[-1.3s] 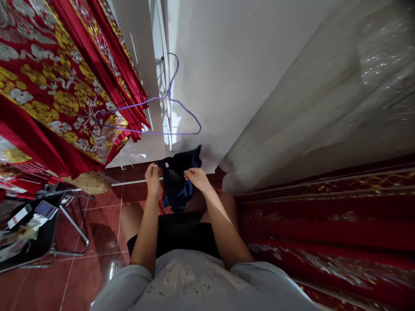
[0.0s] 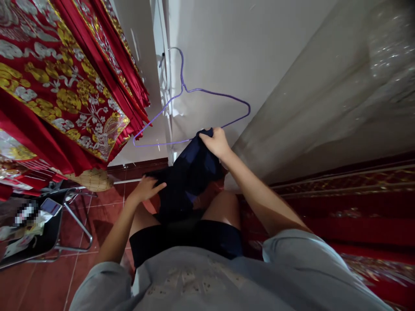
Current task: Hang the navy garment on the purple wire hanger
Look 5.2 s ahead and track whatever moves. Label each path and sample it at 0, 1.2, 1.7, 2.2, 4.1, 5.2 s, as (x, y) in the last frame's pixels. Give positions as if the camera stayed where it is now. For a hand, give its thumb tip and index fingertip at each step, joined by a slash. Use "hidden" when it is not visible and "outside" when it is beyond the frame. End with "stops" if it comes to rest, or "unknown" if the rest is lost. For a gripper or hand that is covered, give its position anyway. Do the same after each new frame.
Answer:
navy garment: (185, 175) (185, 157) (192, 152) (191, 147) (174, 153) (176, 142)
purple wire hanger: (187, 104) (183, 96) (172, 95) (174, 94) (166, 92) (167, 95)
left hand: (166, 184)/(163, 186) (146, 118)/(155, 112) (152, 114)/(148, 111) (140, 121)/(140, 116) (164, 161)/(170, 146) (177, 174)/(176, 174)
right hand: (199, 134)/(205, 139) (223, 120)/(225, 110) unknown

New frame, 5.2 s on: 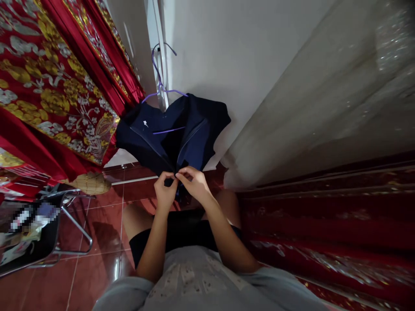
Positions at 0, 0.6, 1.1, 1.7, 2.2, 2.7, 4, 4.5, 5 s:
navy garment: (174, 143) (171, 142) (171, 143) (172, 146) (176, 146) (174, 145) (174, 167) (170, 171) (167, 167)
purple wire hanger: (163, 95) (163, 95) (163, 95) (163, 95) (163, 95) (163, 95) (163, 95) (163, 95) (178, 99)
left hand: (176, 176)/(174, 175) (172, 179)/(174, 174) (168, 181)/(169, 179) (170, 162)/(167, 150) (175, 128)/(177, 131) (121, 140)/(129, 145) (166, 179)/(162, 184) (136, 174)/(135, 181) (140, 126)/(142, 120)
right hand: (176, 174)/(177, 176) (174, 177)/(176, 181) (169, 165)/(168, 170) (172, 118)/(175, 129) (178, 133)/(180, 140) (176, 163)/(178, 168) (170, 135)/(165, 125) (184, 137)/(187, 141) (184, 138)/(186, 144)

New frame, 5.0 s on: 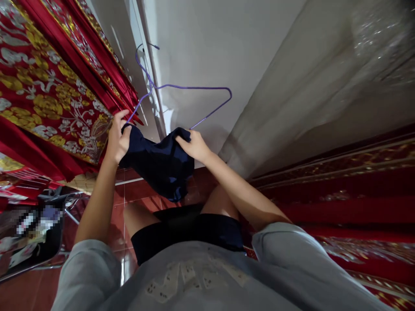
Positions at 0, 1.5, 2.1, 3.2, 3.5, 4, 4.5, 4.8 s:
navy garment: (161, 162) (176, 144) (179, 135) (153, 150) (155, 192) (163, 167) (165, 139) (175, 149)
purple wire hanger: (165, 97) (146, 89) (147, 82) (115, 107) (134, 128) (136, 133) (144, 65) (159, 92)
left hand: (133, 125)/(134, 119) (133, 107)/(134, 102) (128, 100)/(129, 100) (102, 106)/(122, 103) (138, 137)/(138, 144) (133, 135)/(126, 130) (143, 146)/(143, 129) (165, 158)/(168, 145)

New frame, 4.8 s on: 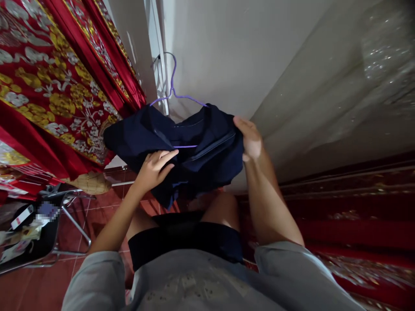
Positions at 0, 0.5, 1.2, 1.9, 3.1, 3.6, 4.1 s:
navy garment: (182, 155) (177, 149) (168, 145) (168, 148) (180, 153) (168, 141) (175, 175)
left hand: (171, 164)/(175, 151) (158, 154)/(158, 148) (165, 172)/(165, 172) (155, 177)/(151, 173) (173, 122)/(176, 119) unknown
right hand: (234, 116)/(224, 124) (227, 128)/(232, 125) (172, 171)/(174, 176) (175, 176)/(174, 179) (174, 116)/(179, 127) (173, 152)/(176, 156) (179, 172)/(178, 167)

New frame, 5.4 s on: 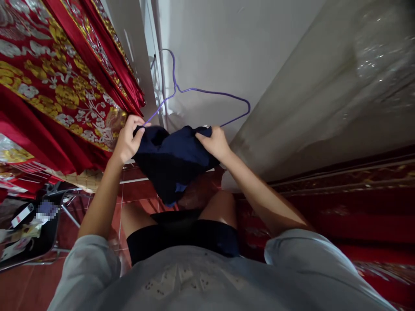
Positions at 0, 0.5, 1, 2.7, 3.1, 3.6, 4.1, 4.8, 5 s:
navy garment: (174, 160) (186, 147) (183, 150) (175, 152) (177, 146) (170, 145) (173, 147) (179, 148) (178, 152)
purple wire hanger: (183, 100) (169, 98) (168, 96) hidden (160, 102) stops
left hand: (143, 130)/(144, 125) (134, 119)/(132, 120) (126, 123)/(125, 132) (162, 162)/(165, 155) (169, 170)/(168, 175) (173, 177)/(153, 162) (171, 177)/(169, 173) (135, 155)/(122, 144) (161, 156)/(154, 144)

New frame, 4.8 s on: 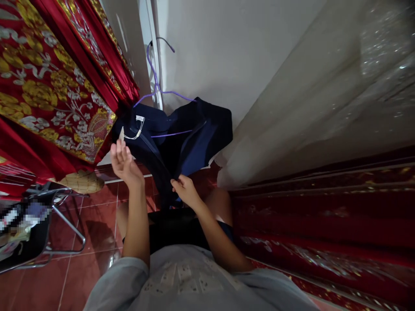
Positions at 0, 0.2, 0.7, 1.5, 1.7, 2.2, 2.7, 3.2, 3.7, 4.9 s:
navy garment: (176, 147) (176, 151) (177, 147) (174, 146) (173, 146) (173, 146) (173, 145) (172, 143) (163, 143) (169, 136)
left hand: (130, 155)/(116, 143) (158, 156)/(151, 143) (176, 177)/(178, 177) (173, 190)/(173, 186) (172, 188)/(172, 188) (171, 188)/(171, 189) (175, 188)/(176, 190) (173, 184)/(174, 186) (174, 176)/(175, 179) (115, 129)/(118, 137)
right hand: (171, 180)/(174, 185) (170, 180)/(172, 184) (172, 182)/(175, 187) (171, 180)/(179, 183) (171, 180)/(176, 187) (171, 182)/(173, 188) (174, 181)/(175, 186) (173, 169)/(173, 172) (179, 100)/(181, 111) (169, 153)/(174, 159)

